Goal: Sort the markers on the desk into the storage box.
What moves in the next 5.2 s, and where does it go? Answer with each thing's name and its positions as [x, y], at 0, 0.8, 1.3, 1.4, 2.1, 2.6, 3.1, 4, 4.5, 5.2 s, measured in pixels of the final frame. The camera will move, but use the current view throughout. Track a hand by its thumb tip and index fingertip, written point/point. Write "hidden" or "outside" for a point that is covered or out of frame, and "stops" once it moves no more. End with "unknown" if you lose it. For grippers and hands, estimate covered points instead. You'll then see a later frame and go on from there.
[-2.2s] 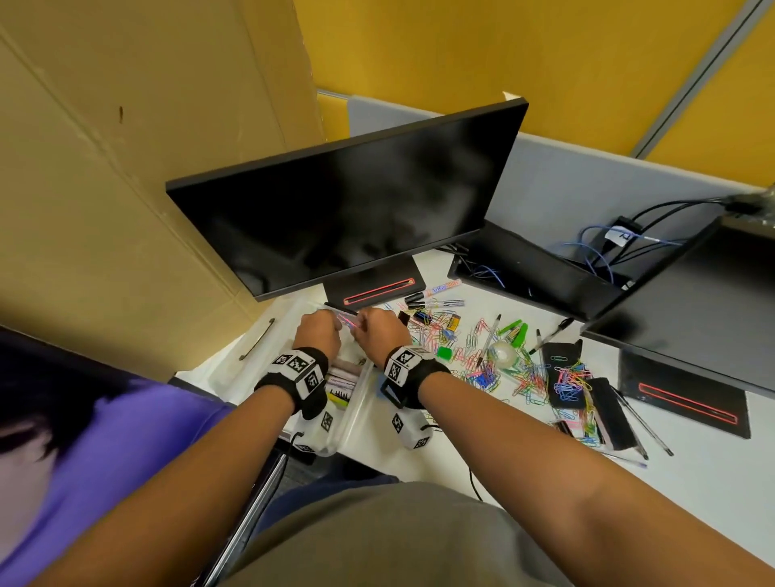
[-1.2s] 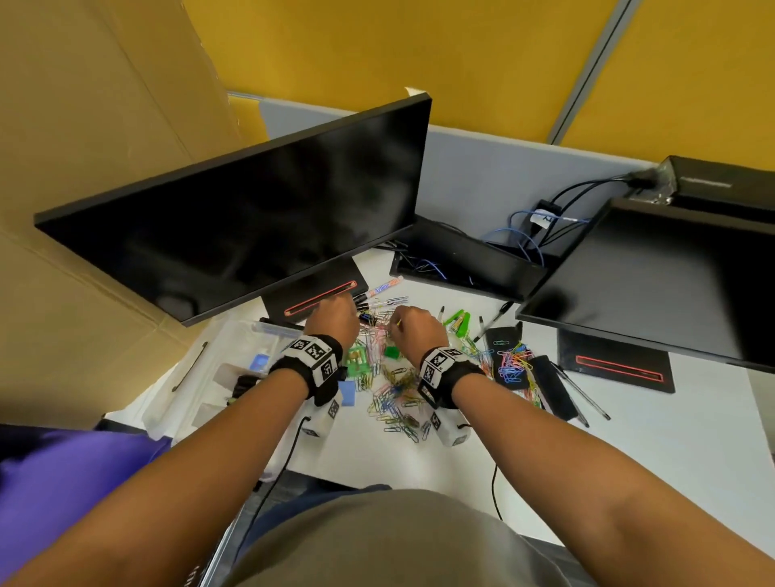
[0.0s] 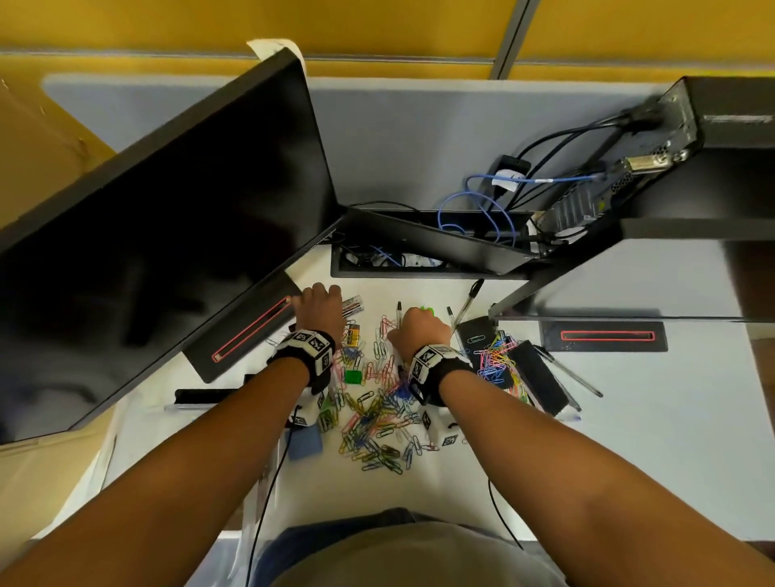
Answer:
bunch of black-capped white markers: [349, 306] [319, 286] [227, 391] [206, 412] [197, 479] [222, 469] [234, 458] [203, 472] stops
clear ballpoint pen: [398, 316] [389, 321] [298, 381] [272, 406] [233, 444] [248, 432] [230, 443] [160, 550] [195, 519] hidden
left hand: [335, 315]/[334, 302] [324, 299]/[318, 298] [225, 389]/[204, 370] [205, 413]/[183, 402] [182, 503]/[194, 499] [201, 505]/[200, 494] [215, 508]/[232, 500] [110, 528]/[101, 496] [109, 532]/[102, 495] [222, 441]/[219, 421]
right hand: [395, 330]/[408, 327] [382, 340]/[385, 290] [297, 384]/[290, 365] [271, 401]/[265, 386] [233, 440]/[220, 423] [252, 427]/[241, 411] [225, 427]/[229, 434] [189, 511]/[195, 512] [215, 504]/[220, 493] [284, 431]/[281, 421]

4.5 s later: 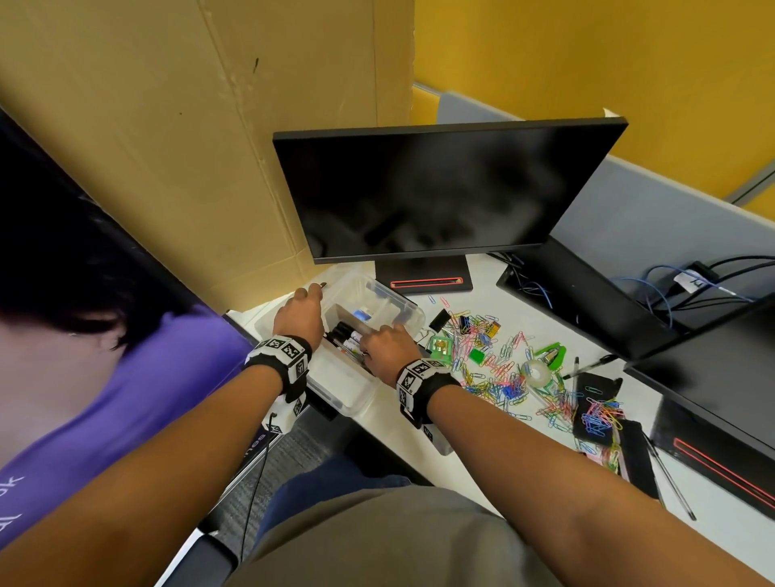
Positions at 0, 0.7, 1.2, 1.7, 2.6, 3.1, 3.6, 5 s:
clear pen with black cap: [589, 367] [589, 367] [589, 367] [589, 367] [589, 367] [592, 362] [589, 368] [472, 335]
bunch of black ballpoint pens: [668, 477] [668, 477] [668, 477] [668, 477] [660, 453] [656, 454] [668, 452] [500, 347]
slim pen with black tip: [575, 380] [575, 380] [575, 380] [575, 380] hidden hidden [557, 396] [462, 381]
left hand: [307, 320]/[317, 298] [405, 311]/[408, 301] [506, 344]/[509, 339] [567, 366]/[567, 362] [569, 375]/[573, 360] [575, 375]/[574, 360] [568, 366]/[572, 360] [463, 353]/[470, 334]
right hand: [367, 351]/[368, 350] [446, 331]/[442, 327] [562, 389]/[558, 389] [665, 471]/[674, 455] [648, 476]/[657, 462] [646, 479]/[656, 467] [661, 473]/[667, 473] [509, 358]/[502, 349]

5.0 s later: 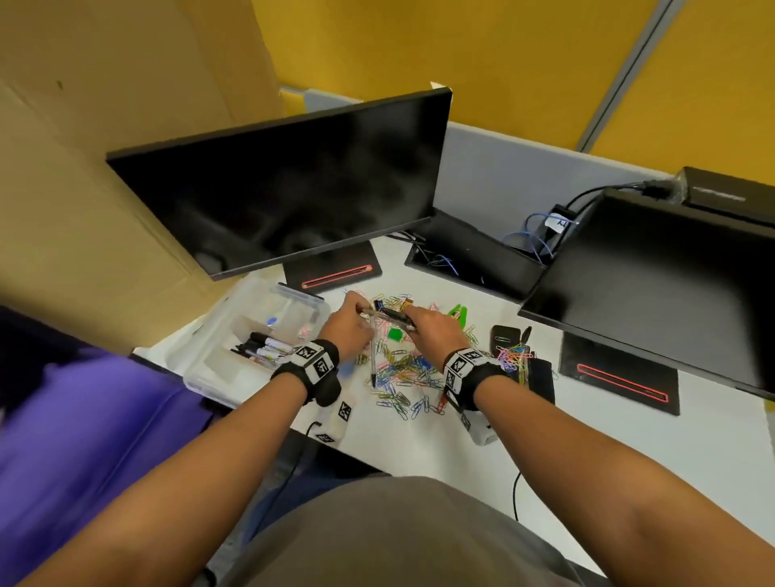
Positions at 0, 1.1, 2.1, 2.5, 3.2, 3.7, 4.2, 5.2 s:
clear pen with black cap: [372, 312] [273, 329] hidden hidden hidden hidden hidden hidden
bunch of black ballpoint pens: [397, 317] [322, 299] [302, 280] [270, 298] [268, 322] [261, 323] [276, 310] [260, 330]
slim pen with black tip: [373, 358] hidden [281, 310] [265, 323] hidden hidden hidden hidden
left hand: [368, 331]/[370, 312] [267, 322]/[274, 319] [279, 319]/[284, 317] [234, 326]/[242, 317] [219, 334]/[228, 326] [254, 316]/[258, 311] [228, 316]/[225, 319] [214, 327]/[221, 329]
right hand: [411, 326]/[405, 319] [325, 308]/[332, 313] [294, 285]/[302, 286] [274, 306]/[280, 301] [265, 332]/[275, 329] [268, 327]/[276, 334] [277, 319]/[285, 322] [269, 333]/[272, 326]

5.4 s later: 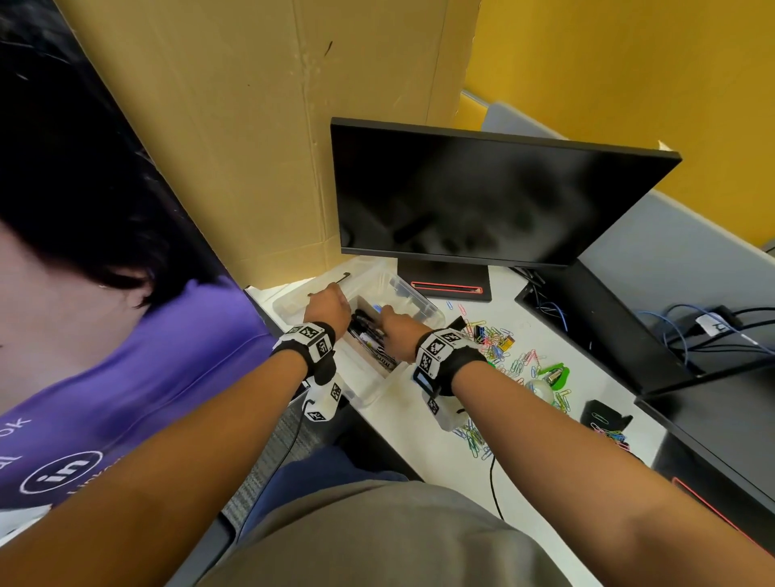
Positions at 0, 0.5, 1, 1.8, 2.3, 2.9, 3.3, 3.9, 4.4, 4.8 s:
white marker with black cap: hidden hidden hidden hidden hidden [595, 524] [595, 524] [593, 494] [598, 470] [597, 422]
thin white pen: hidden hidden hidden hidden hidden [601, 514] [591, 511] [585, 444] [572, 442] [539, 416]
left hand: [338, 299]/[339, 303] [340, 302]/[339, 301] [342, 306]/[342, 293] [427, 313]/[425, 304] [533, 386]/[528, 393] [541, 409]/[547, 409] [532, 415]/[537, 414] [569, 431]/[571, 433] [550, 428]/[554, 433] [545, 420]/[542, 427]
right hand: [389, 338]/[386, 318] [378, 334]/[373, 318] [382, 338]/[383, 340] [461, 346]/[451, 341] [592, 453]/[582, 446] [616, 523]/[615, 512] [618, 529]/[613, 521] [592, 499]/[601, 487] [595, 480]/[602, 483] [582, 429]/[588, 430]

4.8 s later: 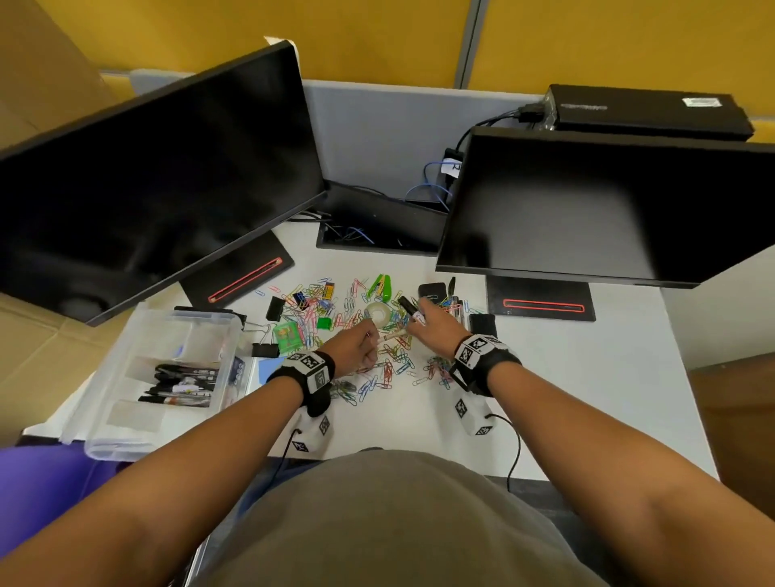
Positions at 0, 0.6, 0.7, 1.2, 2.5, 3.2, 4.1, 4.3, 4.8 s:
white marker with black cap: [412, 310] [301, 320] [284, 315] [216, 326] [155, 370] [148, 386] [146, 391] [147, 387] [179, 381]
thin white pen: [369, 339] [261, 352] [248, 356] [175, 371] hidden hidden hidden hidden hidden
left hand: [375, 339]/[377, 345] [271, 354]/[275, 363] [237, 337]/[241, 346] [105, 378]/[105, 377] [102, 388]/[102, 380] [105, 391]/[105, 380] [106, 389]/[105, 378] [108, 390]/[105, 379] [137, 365]/[139, 365]
right hand: [406, 323]/[413, 319] [301, 341]/[313, 342] [281, 338]/[295, 339] [218, 344]/[229, 349] [165, 385]/[168, 373] [158, 385]/[163, 373] [167, 387]/[157, 371] [170, 382]/[169, 379] [167, 364]/[177, 359]

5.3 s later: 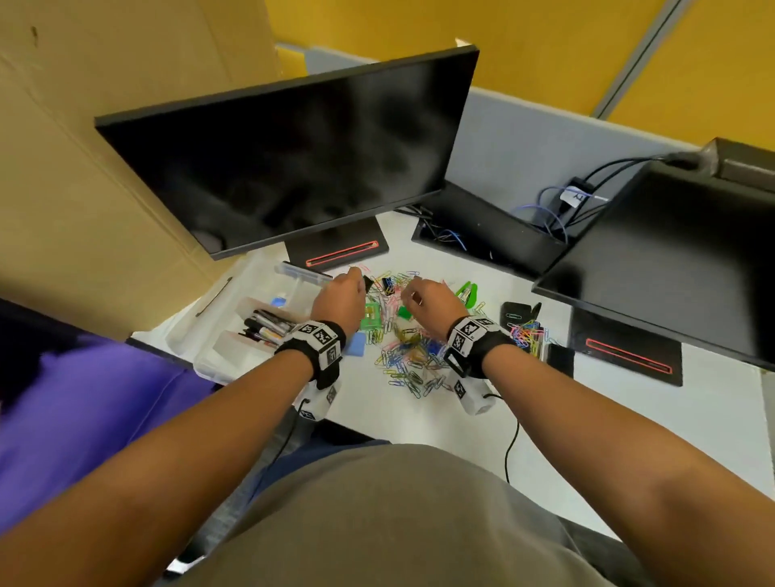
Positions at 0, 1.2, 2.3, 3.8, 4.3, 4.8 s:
ballpoint pen with black cap: [535, 313] [535, 313] [517, 300] [418, 317] [322, 298] [291, 324]
bunch of clear and yellowish pens: [544, 349] [542, 343] [532, 321] [454, 298] [376, 294] [334, 292]
flat black rounded case: [516, 321] [506, 308] [483, 301] [481, 307] stops
left hand: [356, 288]/[358, 291] [517, 350]/[518, 346] [503, 322]/[495, 315] [419, 294]/[414, 304] [315, 269]/[327, 284] [273, 279]/[279, 296]
right hand: [407, 298]/[404, 300] [541, 357]/[550, 364] [528, 337]/[537, 335] [444, 303]/[451, 323] [372, 302]/[375, 309] [337, 313]/[347, 316]

